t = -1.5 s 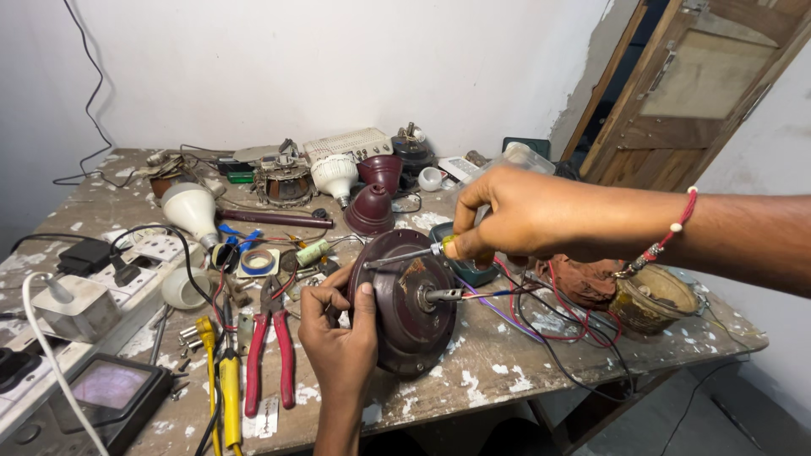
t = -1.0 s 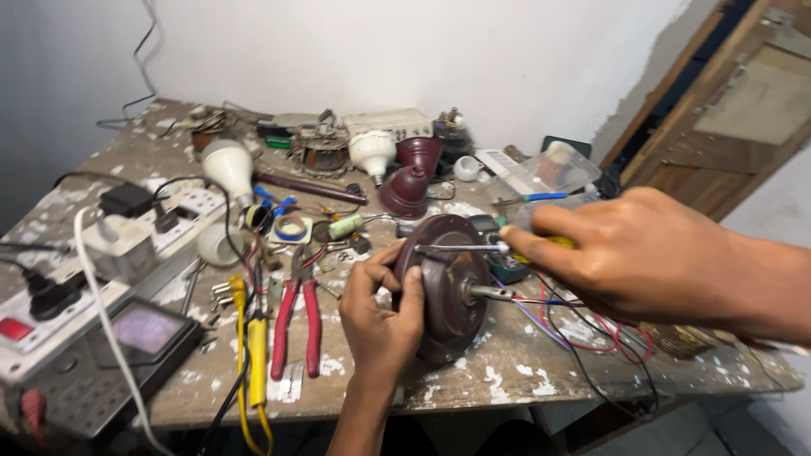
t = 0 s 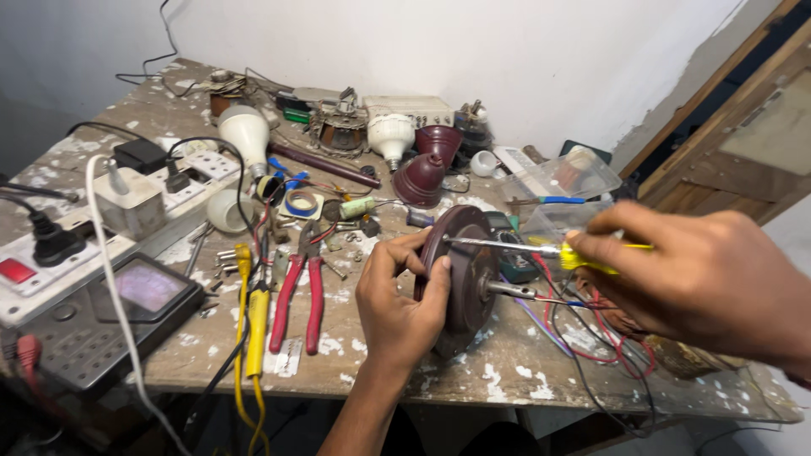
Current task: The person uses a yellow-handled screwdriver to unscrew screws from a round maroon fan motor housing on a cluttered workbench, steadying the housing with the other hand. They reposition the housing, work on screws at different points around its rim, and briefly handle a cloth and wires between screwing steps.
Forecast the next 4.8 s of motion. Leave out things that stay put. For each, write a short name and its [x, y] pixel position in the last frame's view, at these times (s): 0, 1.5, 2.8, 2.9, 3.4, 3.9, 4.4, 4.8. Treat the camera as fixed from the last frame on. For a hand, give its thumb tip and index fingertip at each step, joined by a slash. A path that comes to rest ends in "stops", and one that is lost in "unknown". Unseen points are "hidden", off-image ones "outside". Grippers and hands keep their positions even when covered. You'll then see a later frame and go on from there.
round maroon fan motor housing: [461, 280] [485, 284] [503, 292] [504, 293] [504, 292] [522, 295] [519, 303] [533, 311]
yellow-handled screwdriver: [561, 253] [579, 293] [616, 290] [619, 293] [611, 291] [645, 262] [566, 228] [570, 261]
left hand: [442, 259]/[415, 269] [467, 269]/[439, 294] [475, 272]/[440, 309] [478, 272]/[440, 309] [494, 282]/[455, 306] [513, 290]/[486, 277] [502, 290]/[479, 263] [549, 308]/[533, 276]
right hand: [594, 287]/[584, 247] [594, 314]/[579, 298] [638, 314]/[616, 279] [638, 316]/[620, 278] [635, 317]/[613, 278] [655, 290]/[655, 251] [553, 272]/[537, 247] [543, 304]/[541, 282]

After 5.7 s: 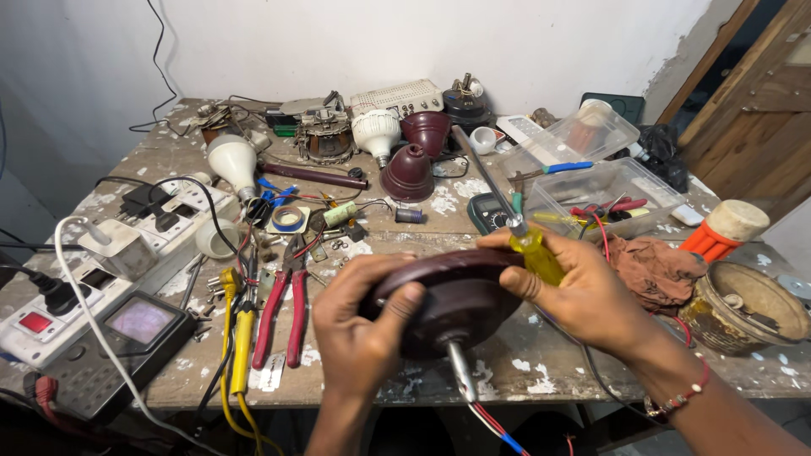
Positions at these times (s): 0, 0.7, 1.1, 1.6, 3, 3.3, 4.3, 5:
round maroon fan motor housing: [446, 304] [430, 283] [407, 285] [419, 283] [388, 275] stops
yellow-handled screwdriver: [520, 231] [508, 234] [457, 223] [453, 210] [407, 178] [456, 231] [465, 233] [477, 245]
left hand: [417, 285]/[407, 264] [380, 262]/[376, 244] [350, 255]/[350, 248] [341, 257]/[342, 250] [337, 249]/[336, 213] [346, 248]/[341, 209] [343, 251]/[336, 210] [348, 257]/[344, 215]
right hand: [509, 279]/[489, 250] [491, 267]/[489, 248] [453, 269]/[441, 238] [449, 254]/[463, 237] [403, 213]/[414, 178] [468, 255]/[466, 213] [497, 267]/[476, 218] [508, 275]/[495, 233]

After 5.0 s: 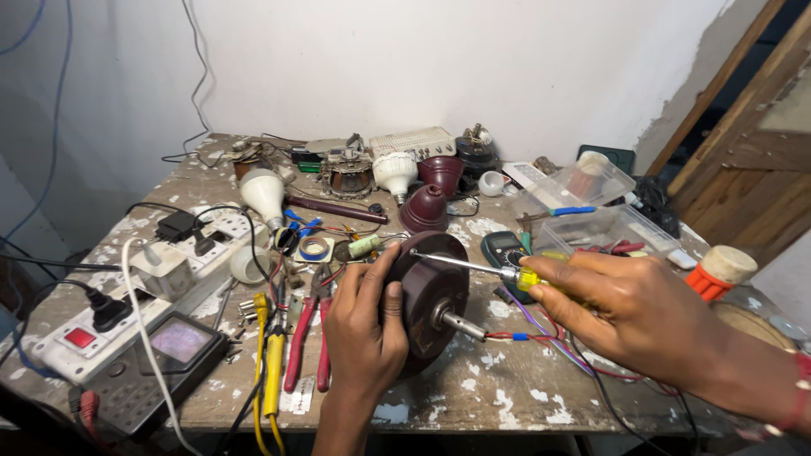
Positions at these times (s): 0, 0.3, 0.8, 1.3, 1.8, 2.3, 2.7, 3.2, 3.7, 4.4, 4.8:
round maroon fan motor housing: [428, 301] [431, 302] [412, 301] [406, 304] [450, 324] [438, 326] [448, 325] [448, 326] [450, 333] [450, 339] [445, 325]
yellow-handled screwdriver: [517, 275] [524, 270] [519, 280] [490, 276] [514, 330] [514, 346] stops
reddish-brown cloth: [655, 306] [655, 306] [655, 306] [655, 306] [655, 306] [639, 295] [649, 302] [674, 257] [442, 238] [401, 266] [473, 265]
left hand: [394, 283]/[394, 245] [399, 280]/[398, 243] [365, 272]/[361, 250] [348, 274]/[350, 259] [394, 281]/[394, 270] [390, 285]/[381, 276] [396, 284]/[390, 270] [396, 283]/[392, 267] [395, 282]/[389, 266] stops
right hand: [544, 302]/[530, 264] [548, 302]/[534, 256] [530, 295]/[524, 277] [496, 293]/[493, 285] [519, 352]/[520, 317] [652, 300]/[665, 280] [678, 267]/[692, 253] [713, 198]/[714, 195] [469, 200]/[465, 190] [399, 282]/[392, 269] [466, 267]/[461, 257]

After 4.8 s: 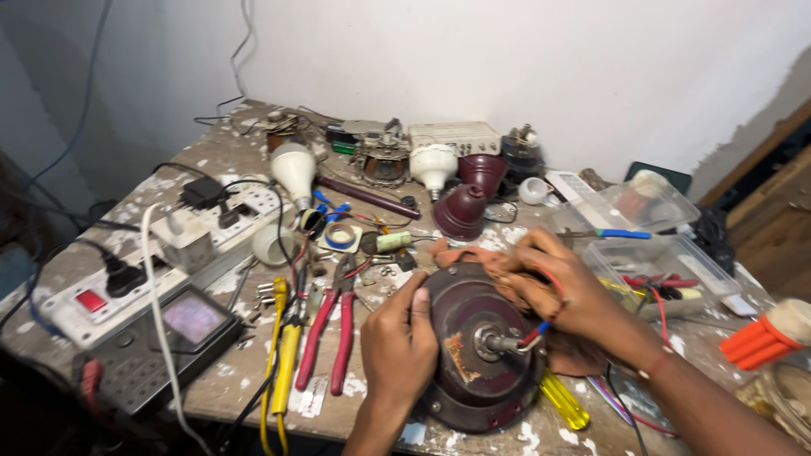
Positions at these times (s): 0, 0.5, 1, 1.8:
reddish-brown cloth: [520, 285] [449, 261] [446, 259] [442, 261]
right hand: [510, 284]/[505, 273] [468, 283]/[459, 269] [458, 264]/[454, 252] [434, 255]/[443, 246]

